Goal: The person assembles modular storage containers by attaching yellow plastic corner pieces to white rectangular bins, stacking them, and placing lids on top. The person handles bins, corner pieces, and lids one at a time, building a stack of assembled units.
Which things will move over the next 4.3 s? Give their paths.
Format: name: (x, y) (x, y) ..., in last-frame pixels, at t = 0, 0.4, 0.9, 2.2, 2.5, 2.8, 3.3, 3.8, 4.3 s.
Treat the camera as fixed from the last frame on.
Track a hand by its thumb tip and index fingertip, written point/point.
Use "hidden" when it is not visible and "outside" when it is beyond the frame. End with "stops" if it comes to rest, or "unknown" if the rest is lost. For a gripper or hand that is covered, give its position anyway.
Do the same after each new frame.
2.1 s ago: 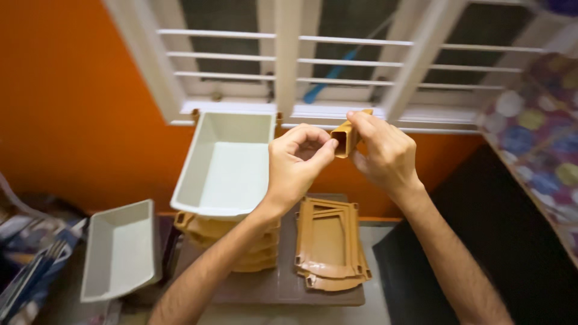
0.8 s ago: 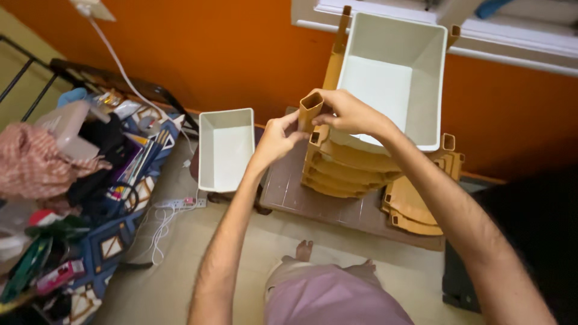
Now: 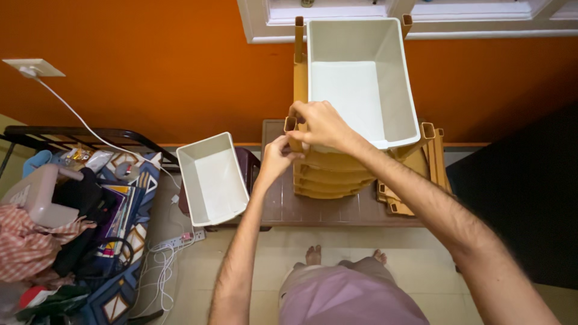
left hand: (301, 155)/(299, 137) (302, 155)/(301, 136) (308, 154)/(301, 139) (291, 154)/(297, 141) stops
right hand: (290, 132)/(295, 116) (297, 134)/(300, 118) (294, 139)/(289, 120) (297, 140)/(296, 130) (296, 138)/(287, 127) (300, 135)/(285, 123) (298, 137)/(286, 126) (302, 139)/(288, 129) (295, 139)/(297, 131)

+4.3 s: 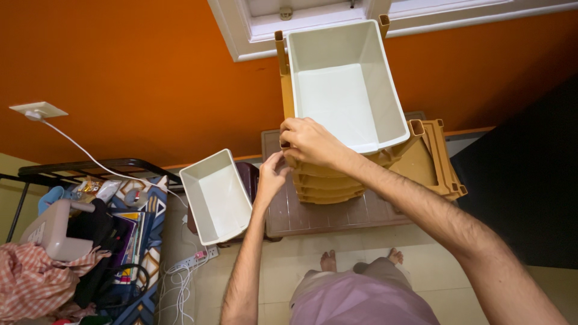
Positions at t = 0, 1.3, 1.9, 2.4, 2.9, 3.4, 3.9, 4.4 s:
left hand: (289, 169)/(287, 150) (296, 157)/(283, 137) (302, 147)/(293, 130) (301, 150)/(294, 136) (297, 151)/(287, 137) (283, 126)/(277, 117) (306, 97)/(293, 93) (308, 105)/(293, 96)
right hand: (287, 153)/(288, 145) (286, 146)/(289, 140) (246, 144)/(253, 125) (241, 146)/(253, 126) (241, 147)/(254, 126) (298, 102)/(302, 95) (400, 81)/(399, 77) (378, 100)/(393, 81)

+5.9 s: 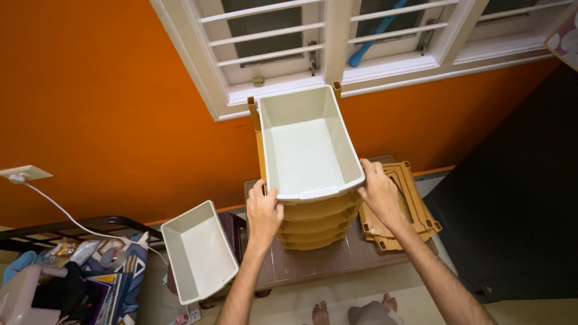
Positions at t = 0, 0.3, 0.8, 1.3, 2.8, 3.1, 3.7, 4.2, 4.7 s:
right hand: (359, 188)/(362, 160) (357, 188)/(355, 170) (355, 190)/(354, 172) (354, 195)/(354, 182) (347, 193)/(349, 178) (348, 190)/(349, 175) (345, 193)/(344, 179) (346, 190)/(345, 185) (345, 188)/(343, 183)

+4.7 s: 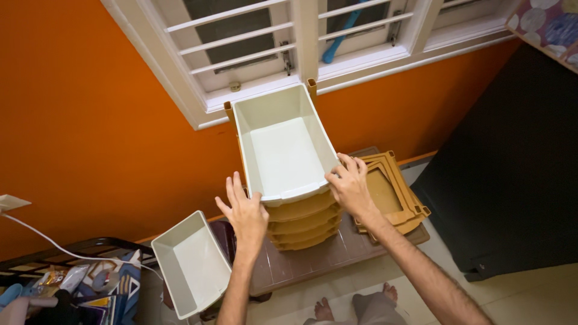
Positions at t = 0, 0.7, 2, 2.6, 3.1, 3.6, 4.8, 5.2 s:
yellow open rectangular frame: (385, 190) (385, 190) (385, 190) (385, 190) (386, 187) (388, 188) (390, 110) (311, 99)
white rectangular bin: (282, 144) (285, 143) (294, 138) stops
left hand: (257, 206)/(259, 200) (260, 206)/(263, 199) (335, 212)/(334, 202) (387, 239)/(373, 235) (380, 229)/(365, 230) (383, 213)/(364, 211) (369, 183)/(357, 166) (273, 139)/(269, 144)
right hand: (329, 182)/(327, 177) (334, 181)/(330, 174) (355, 218)/(357, 192) (420, 220)/(422, 204) (424, 208)/(429, 205) (419, 206)/(424, 207) (454, 154)/(452, 145) (382, 115)/(384, 119)

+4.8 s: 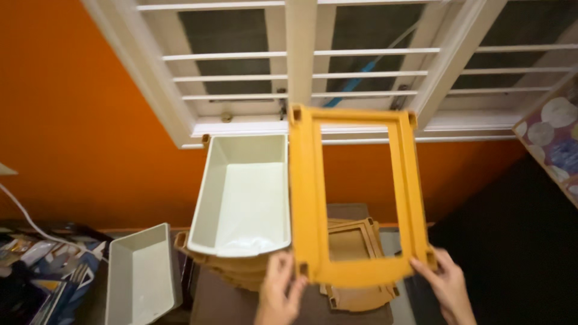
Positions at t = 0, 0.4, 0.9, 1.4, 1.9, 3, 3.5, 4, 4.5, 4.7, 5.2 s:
yellow open rectangular frame: (358, 193) (273, 163) (260, 146) (254, 144) (250, 146) (258, 177) (260, 179) stops
left hand: (303, 277)/(296, 252) (199, 209)/(201, 208) (170, 157)/(180, 178) (162, 156)/(174, 180) (155, 158)/(162, 186) (184, 231)/(191, 223) (188, 234)/(196, 225) (190, 239)/(197, 233) (186, 236)/(194, 234) (180, 209)/(190, 225) (202, 202)/(193, 213)
right hand: (416, 261)/(420, 247) (336, 205)/(342, 206) (322, 158)/(336, 169) (314, 159)/(327, 168) (307, 158)/(323, 168) (303, 235)/(315, 225) (302, 237)/(316, 219) (310, 230)/(317, 217) (308, 228)/(320, 216) (305, 205)/(324, 195) (296, 193)/(320, 185)

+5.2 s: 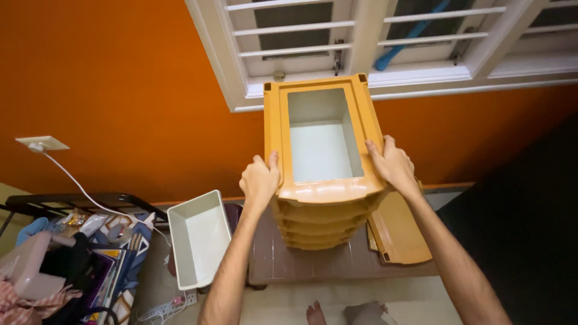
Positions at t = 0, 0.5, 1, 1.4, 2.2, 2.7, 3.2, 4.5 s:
yellow open rectangular frame: (323, 135) (323, 135) (323, 138) (323, 137) (322, 139) (317, 140) (310, 148) (315, 144)
left hand: (275, 153)/(262, 166) (271, 154)/(265, 171) (267, 156)/(265, 171) (282, 147)/(264, 148) (280, 153)/(263, 149) (269, 126)/(257, 123) (266, 79)/(259, 88) (289, 90)/(276, 87)
right hand: (369, 142)/(388, 135) (373, 144)/(389, 141) (371, 144)/(385, 141) (371, 144)/(384, 141) (368, 149)/(385, 143) (352, 129)/(374, 105) (334, 69)/(348, 84) (339, 83)/(347, 77)

